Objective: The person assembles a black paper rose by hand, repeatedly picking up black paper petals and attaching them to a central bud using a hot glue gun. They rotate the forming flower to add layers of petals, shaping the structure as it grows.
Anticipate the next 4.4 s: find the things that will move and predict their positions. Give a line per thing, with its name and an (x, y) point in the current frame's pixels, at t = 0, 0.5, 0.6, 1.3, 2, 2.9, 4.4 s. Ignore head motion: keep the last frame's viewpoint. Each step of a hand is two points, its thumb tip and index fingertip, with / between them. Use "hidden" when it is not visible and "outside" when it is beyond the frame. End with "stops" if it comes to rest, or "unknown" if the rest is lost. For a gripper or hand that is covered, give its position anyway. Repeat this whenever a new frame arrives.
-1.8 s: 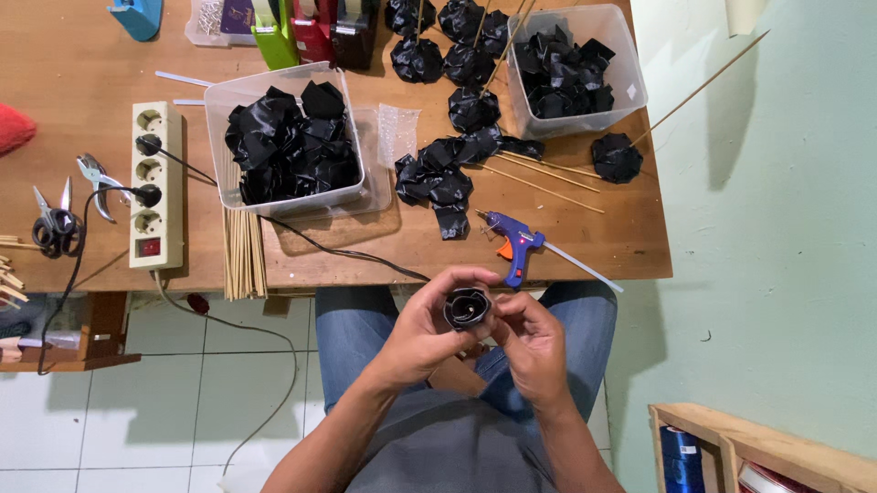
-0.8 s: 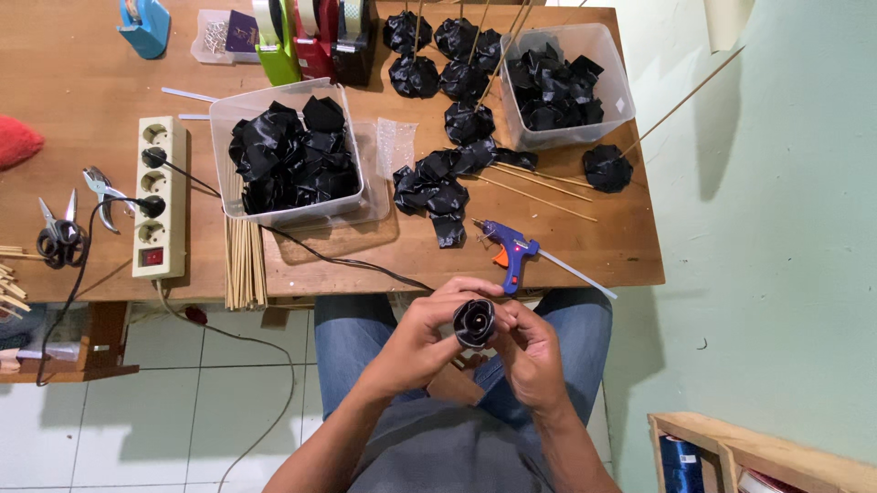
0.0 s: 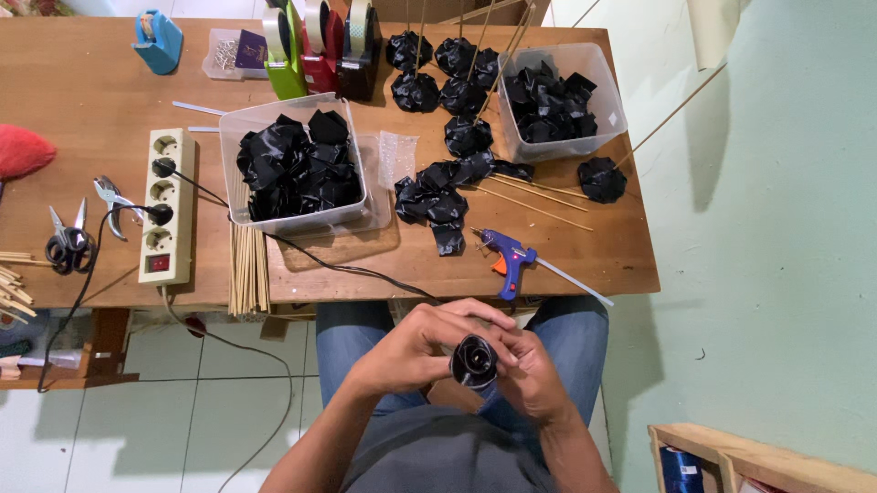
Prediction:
black paper rose on a stick: (473, 362) (495, 365) (495, 362) (410, 298) (416, 281) (386, 263) (401, 268)
black paper petal: (448, 240) (448, 240) (448, 240) (448, 240) (448, 232) (444, 242) (452, 274)
left hand: (487, 366)/(504, 372) (510, 361)/(520, 366) (516, 369)/(523, 361) (423, 309)/(432, 318) (420, 296)/(433, 304) (417, 275)/(416, 269) (433, 280)/(432, 270)
right hand: (486, 358)/(490, 366) (512, 360)/(476, 342) (504, 352)/(493, 338) (452, 282)/(446, 264) (449, 259)/(449, 256) (442, 258)/(445, 254) (517, 286)/(530, 278)

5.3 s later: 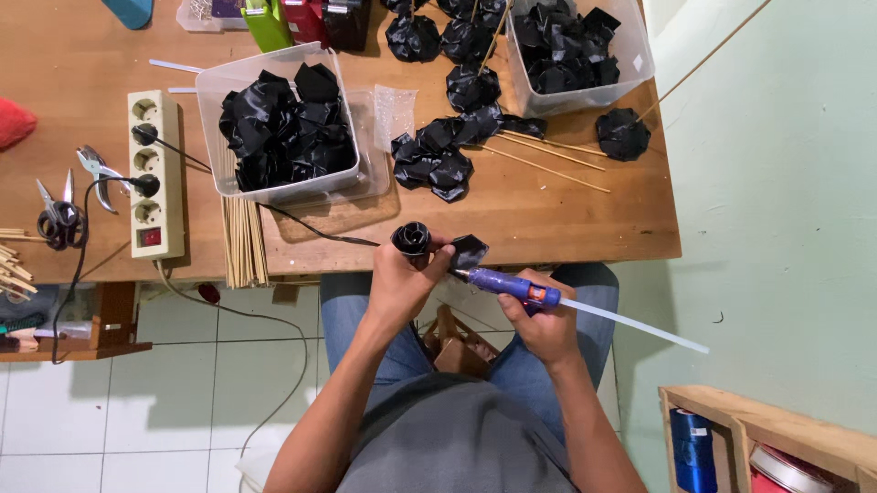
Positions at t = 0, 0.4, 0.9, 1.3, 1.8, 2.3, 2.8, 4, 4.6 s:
black paper rose on a stick: (411, 241) (403, 238) (402, 242) (420, 252) (420, 254) (474, 286) (787, 321) (500, 308) (491, 300)
blue hot glue gun: (518, 288) (518, 288) (530, 279) (535, 274) (541, 216) (531, 214) stops
black paper petal: (467, 252) (461, 251) (458, 256) (466, 266) (448, 287) (476, 326) (475, 318) (497, 292) hidden
left hand: (452, 254)/(453, 244) (443, 246)/(445, 239) (443, 251)/(444, 244) (454, 261)/(456, 252) (436, 277)/(422, 290) (470, 318)/(460, 315) (467, 306)/(470, 309) (481, 291)/(489, 287) (490, 325)/(498, 251)
right hand: (497, 292)/(509, 303) (499, 289)/(516, 306) (515, 283)/(527, 305) (518, 280)/(527, 300) (531, 239)/(528, 230) (461, 313)/(454, 295) (710, 327)/(674, 302) (519, 309)/(527, 313) (507, 313)/(516, 317)

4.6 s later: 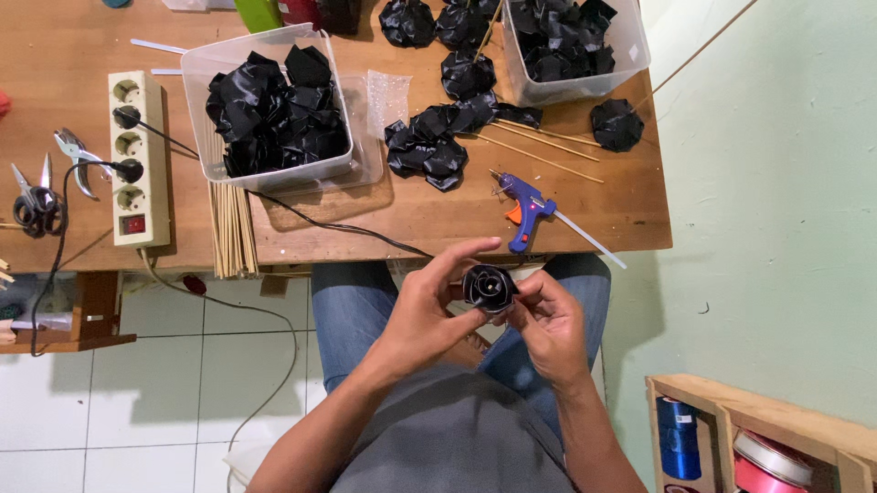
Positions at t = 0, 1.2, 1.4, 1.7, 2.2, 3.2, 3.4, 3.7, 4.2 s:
black paper rose on a stick: (489, 289) (492, 288) (488, 290) (483, 288) (471, 296) (381, 264) (332, 246) (351, 239) (374, 212)
black paper petal: (445, 160) (445, 160) (445, 160) (445, 160) (445, 160) (445, 160) (445, 160) (439, 154) (420, 193)
left hand: (489, 313)/(497, 239) (492, 297)/(492, 305) (487, 297)/(482, 309) (480, 293)/(478, 306) (488, 328)/(483, 237) (408, 273)/(426, 283) (354, 257)/(374, 263) (364, 256)/(385, 261) (414, 224)/(416, 210)
right hand: (505, 302)/(513, 306) (503, 302)/(511, 305) (502, 301)/(509, 304) (497, 300)/(502, 302) (491, 302)/(497, 305) (449, 261)/(441, 249) (442, 213)/(441, 190) (433, 177)/(431, 169) (435, 202)/(435, 207)

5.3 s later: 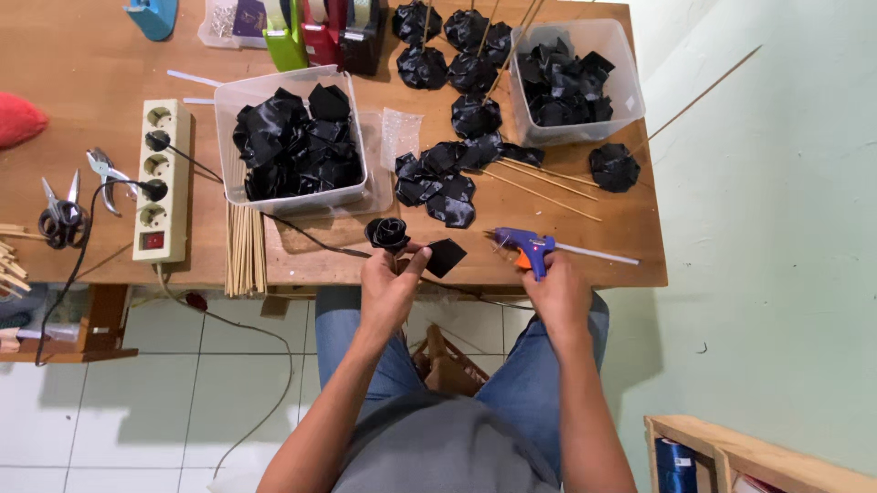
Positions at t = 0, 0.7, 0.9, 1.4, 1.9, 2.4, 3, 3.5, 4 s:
black paper rose on a stick: (386, 234) (407, 234) (415, 237) (405, 234) (405, 239) (426, 254) (470, 290) (528, 311) (665, 283)
blue hot glue gun: (529, 245) (523, 304) (512, 307) (514, 311) (532, 300) (537, 263) (527, 238) stops
black paper petal: (444, 256) (463, 268) (468, 268) (461, 265) (460, 271) (463, 288) (483, 368) (502, 393) (463, 323)
left hand: (422, 253)/(426, 249) (447, 258)/(452, 253) (453, 262)/(458, 258) (447, 259)/(453, 251) (448, 262)/(455, 256) (450, 273)/(449, 283) (491, 345)/(473, 355) (512, 372)/(506, 376) (457, 313)/(461, 306)
right hand: (529, 273)/(544, 267) (506, 308)/(498, 308) (492, 311)/(494, 323) (497, 315)/(509, 330) (516, 301)/(519, 323) (537, 268)/(517, 277) (489, 311)/(477, 297) (504, 337)/(500, 336) (614, 291)/(619, 286)

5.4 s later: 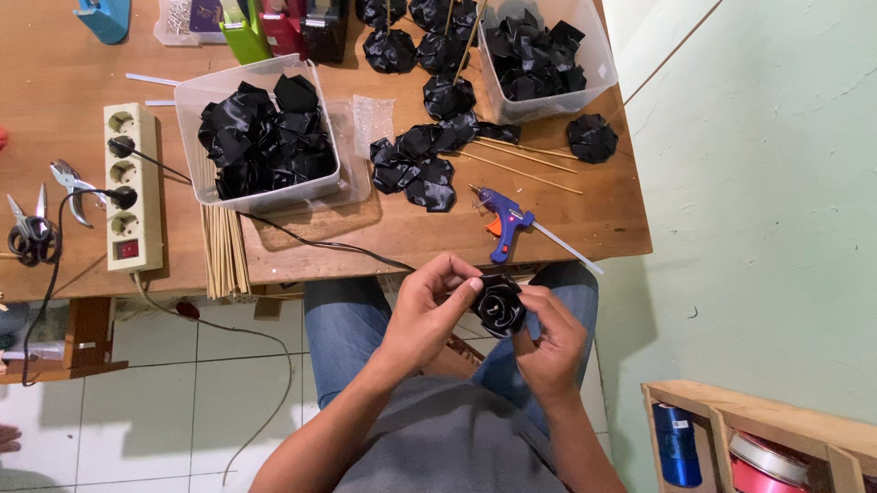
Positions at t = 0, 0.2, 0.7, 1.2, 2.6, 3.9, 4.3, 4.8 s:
left hand: (479, 285)/(483, 279) (477, 283)/(482, 279) (468, 309)/(488, 248) (496, 323)/(505, 251) (489, 302)/(499, 307) (472, 322)/(512, 290) (501, 312)/(519, 296) (504, 316)/(517, 305)
right hand: (507, 303)/(504, 307) (504, 300)/(502, 302) (504, 302)/(501, 306) (499, 312)/(498, 301) (502, 309)/(502, 290) (507, 302)/(497, 295) (501, 307)/(493, 295) (502, 315)/(486, 303)

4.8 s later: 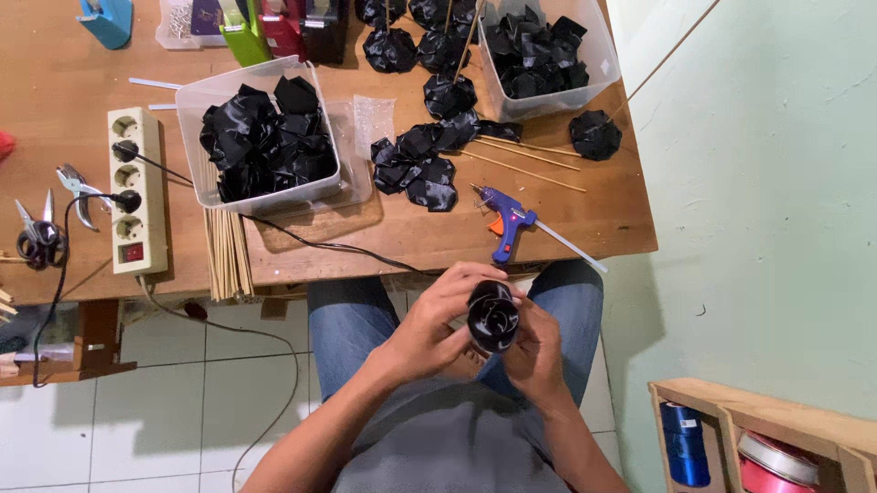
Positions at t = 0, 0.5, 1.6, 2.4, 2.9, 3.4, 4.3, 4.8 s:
black paper rose on a stick: (493, 318) (485, 326) (479, 340) (497, 324) (508, 316) (497, 311) (445, 298) (309, 272)
left hand: (503, 317)/(516, 306) (498, 328)/(504, 328) (478, 336)/(490, 347) (472, 332)/(487, 304) (444, 302)/(460, 311) (429, 290)/(408, 327) (394, 312)/(425, 290) (322, 287)/(348, 290)
right hand: (502, 316)/(487, 304) (490, 327)/(477, 334) (482, 339)/(476, 345) (476, 330)/(468, 332) (476, 324)/(471, 327) (472, 326)/(462, 325) (435, 325)/(441, 335) (425, 231)/(422, 217)

